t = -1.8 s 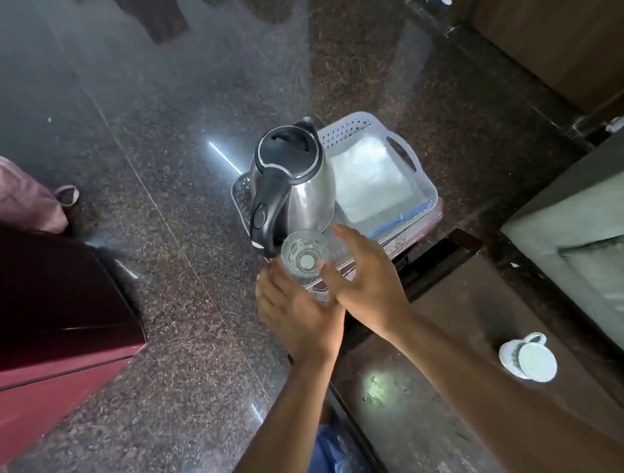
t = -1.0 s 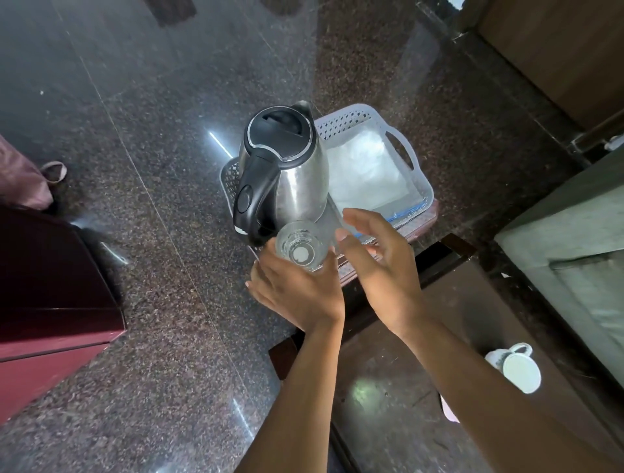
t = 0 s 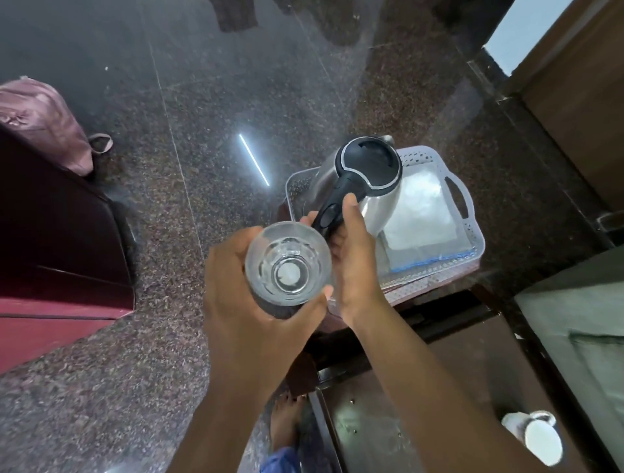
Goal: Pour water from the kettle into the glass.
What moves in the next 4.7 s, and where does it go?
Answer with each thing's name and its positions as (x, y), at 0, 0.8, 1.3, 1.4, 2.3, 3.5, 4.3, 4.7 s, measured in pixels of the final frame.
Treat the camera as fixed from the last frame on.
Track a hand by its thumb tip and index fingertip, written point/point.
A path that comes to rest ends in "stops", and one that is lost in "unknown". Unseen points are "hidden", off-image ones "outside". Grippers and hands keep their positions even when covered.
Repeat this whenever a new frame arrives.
clear drinking glass: (289, 264) (230, 232) (287, 204) (319, 199) outside outside outside outside
steel kettle with black lid and handle: (358, 185) (337, 184) (426, 171) (480, 179) outside outside outside outside
left hand: (322, 293)/(264, 239) (267, 257)/(212, 210) (324, 233)/(272, 178) (350, 234)/(303, 174) outside outside unknown
right hand: (342, 200)/(310, 215) (328, 190)/(300, 237) (422, 192)/(387, 261) (480, 205)/(432, 274) outside outside unknown

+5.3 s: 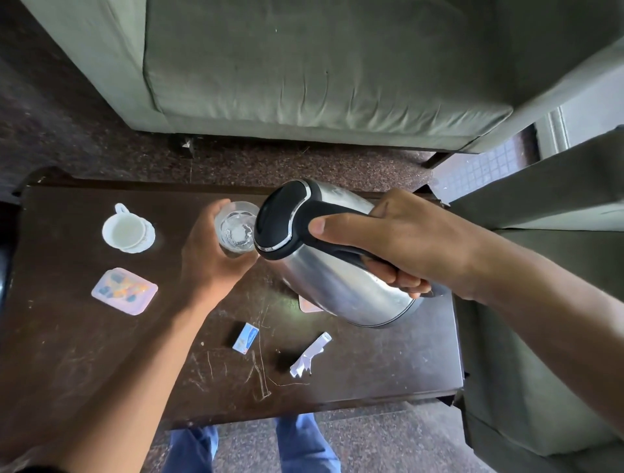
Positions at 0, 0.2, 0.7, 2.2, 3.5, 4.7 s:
clear drinking glass: (238, 227) (243, 230) (246, 230) (250, 226) (249, 230) hidden
steel kettle with black lid and handle: (331, 254) (342, 255) (352, 262) (343, 266) (320, 230) (92, 177)
left hand: (260, 250)/(228, 204) (265, 253)/(232, 206) (270, 249)/(236, 206) (274, 246)/(240, 204) (272, 243)/(240, 210) (143, 246)/(118, 182)
right hand: (311, 232)/(397, 277) (319, 237)/(408, 277) (329, 242)/(424, 284) (325, 236)/(400, 280) (380, 214)/(396, 290) (178, 148)/(265, 262)

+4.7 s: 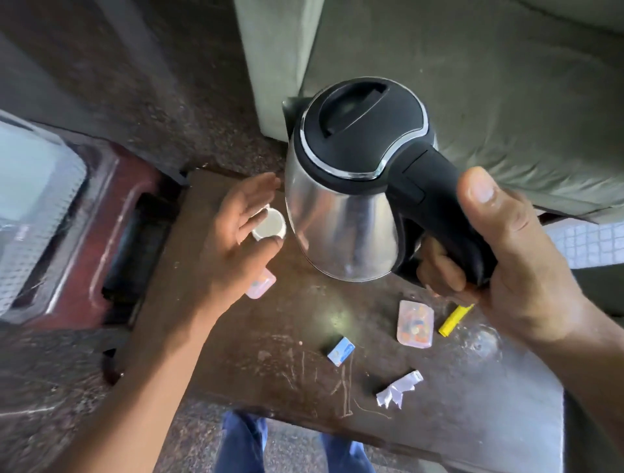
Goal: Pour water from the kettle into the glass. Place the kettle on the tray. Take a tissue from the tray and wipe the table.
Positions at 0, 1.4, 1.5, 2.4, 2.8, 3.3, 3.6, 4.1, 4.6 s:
steel kettle with black lid and handle: (363, 180) outside outside outside outside outside stops
left hand: (284, 239)/(275, 179) outside outside outside outside outside outside outside outside
right hand: (451, 168)/(453, 281) outside outside outside outside outside outside outside (22, 227)/(3, 188)

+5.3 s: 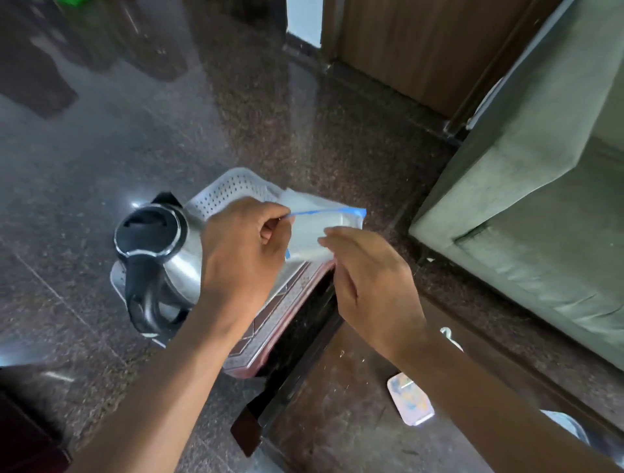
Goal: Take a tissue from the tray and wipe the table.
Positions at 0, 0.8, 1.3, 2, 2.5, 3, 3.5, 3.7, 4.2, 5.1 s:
clear zip bag with blue seal: (317, 229) outside hidden outside hidden outside outside outside outside outside
white tissues: (314, 234) hidden hidden hidden hidden hidden hidden hidden hidden outside
right hand: (346, 260)/(326, 238) outside outside outside outside outside outside outside outside outside

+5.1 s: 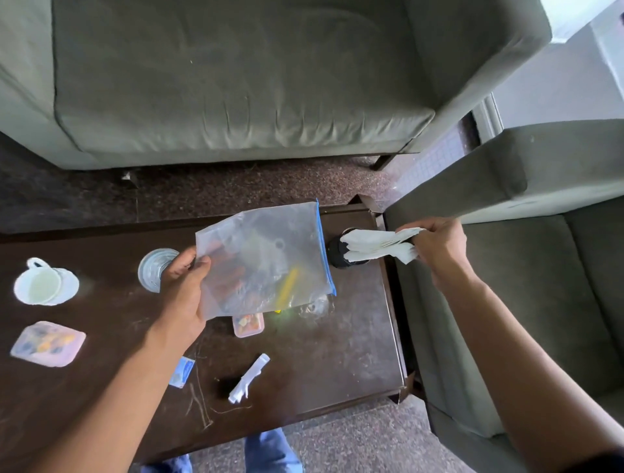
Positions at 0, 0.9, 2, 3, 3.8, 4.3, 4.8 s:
clear zip bag with blue seal: (265, 260) (287, 263) outside outside outside outside outside
white tissues: (378, 245) (360, 252) stops
left hand: (209, 260)/(218, 247) (236, 262)/(245, 249) outside outside outside outside outside
right hand: (419, 246)/(397, 230) (377, 248)/(367, 211) (46, 294)/(43, 282) outside outside outside outside

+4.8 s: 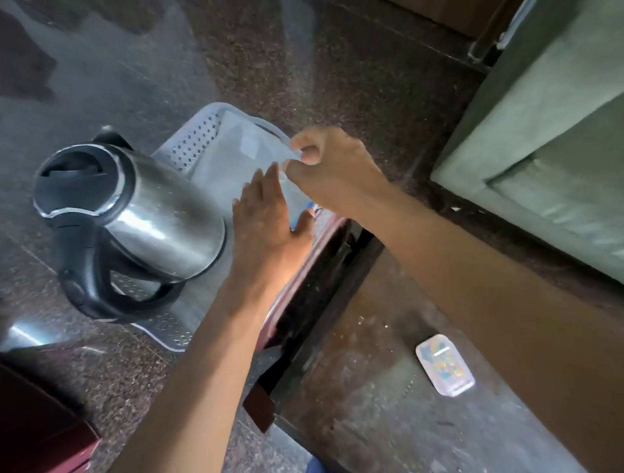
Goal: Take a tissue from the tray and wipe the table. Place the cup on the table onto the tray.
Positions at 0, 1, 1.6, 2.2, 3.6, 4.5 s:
clear zip bag with blue seal: (244, 166) hidden hidden hidden (306, 203) (306, 203)
white cup: (440, 296) (440, 296) (440, 296) (440, 296) (494, 325) (350, 160)
white cup: outside outside outside outside outside (260, 121)
left hand: (306, 210)/(271, 166) outside outside outside (509, 341)/(467, 275) (296, 151)/(248, 132)
right hand: (285, 159)/(290, 140) outside outside outside (498, 352)/(532, 324) (339, 181)/(350, 136)

